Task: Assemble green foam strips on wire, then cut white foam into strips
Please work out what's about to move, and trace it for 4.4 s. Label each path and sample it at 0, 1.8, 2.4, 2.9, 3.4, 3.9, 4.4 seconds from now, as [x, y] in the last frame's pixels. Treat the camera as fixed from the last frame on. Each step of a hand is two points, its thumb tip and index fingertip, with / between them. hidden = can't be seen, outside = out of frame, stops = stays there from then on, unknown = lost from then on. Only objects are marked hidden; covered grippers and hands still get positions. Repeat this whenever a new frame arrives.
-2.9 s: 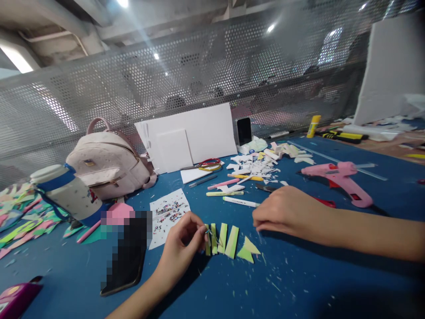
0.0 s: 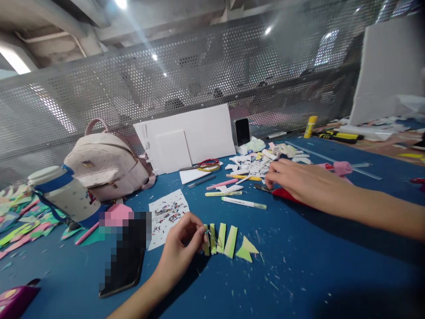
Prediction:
right hand: [284, 182]/[273, 189] [265, 216]/[258, 221] [269, 252]/[253, 218] [264, 246]/[257, 218] [277, 228]/[270, 223] [263, 209]/[269, 216] [248, 202]/[251, 205]

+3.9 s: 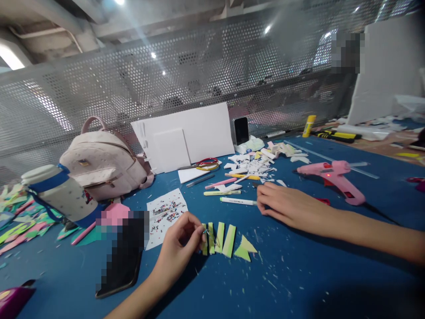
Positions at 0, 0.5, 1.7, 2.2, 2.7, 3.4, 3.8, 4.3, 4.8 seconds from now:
right hand: [261, 208]/[267, 215] [247, 201]/[249, 204] [271, 212]/[275, 215] unknown

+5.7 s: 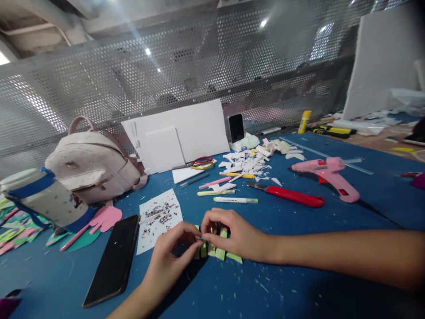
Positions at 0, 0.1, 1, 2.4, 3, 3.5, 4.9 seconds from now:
left hand: [201, 240]/[202, 240] [201, 240]/[202, 241] [201, 241]/[203, 248] [200, 240]/[204, 246] [195, 232]/[197, 235] [195, 231]/[196, 233] [199, 233]/[201, 239]

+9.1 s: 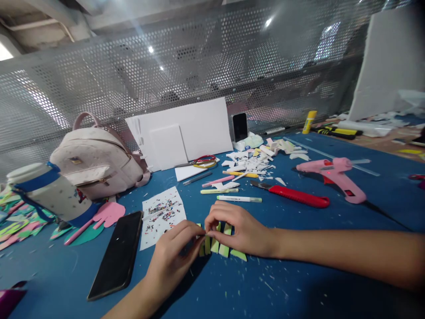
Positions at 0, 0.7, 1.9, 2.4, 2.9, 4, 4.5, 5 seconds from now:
pink hot glue gun: [334, 172] [334, 172] [334, 172] [334, 172] [336, 168] [256, 222] stops
thin metal wire: [206, 234] [205, 234] [211, 235] [209, 235] [209, 236] [214, 240] stops
left hand: [202, 237]/[207, 238] [202, 234]/[206, 243] [201, 235]/[203, 245] [199, 237]/[206, 244] [197, 234]/[204, 242] [202, 238]/[210, 246] stops
right hand: [208, 232]/[209, 234] [209, 233]/[210, 234] [230, 233]/[226, 227] unknown

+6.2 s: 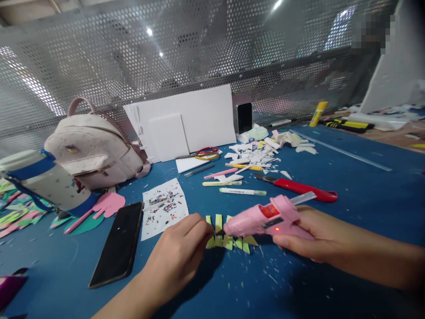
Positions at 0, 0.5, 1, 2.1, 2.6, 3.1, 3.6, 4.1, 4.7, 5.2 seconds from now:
pink hot glue gun: [273, 219] [273, 219] [273, 219] [277, 213] [348, 147] [336, 166] [328, 168] [338, 166] stops
right hand: [271, 247]/[268, 247] [273, 247]/[286, 252] [272, 245]/[287, 248] [274, 235]/[266, 233] [325, 153]/[327, 172] [330, 165]/[324, 181] [324, 180]/[323, 178] [330, 216]/[303, 195] [219, 251]/[219, 226] [221, 244]/[223, 233]

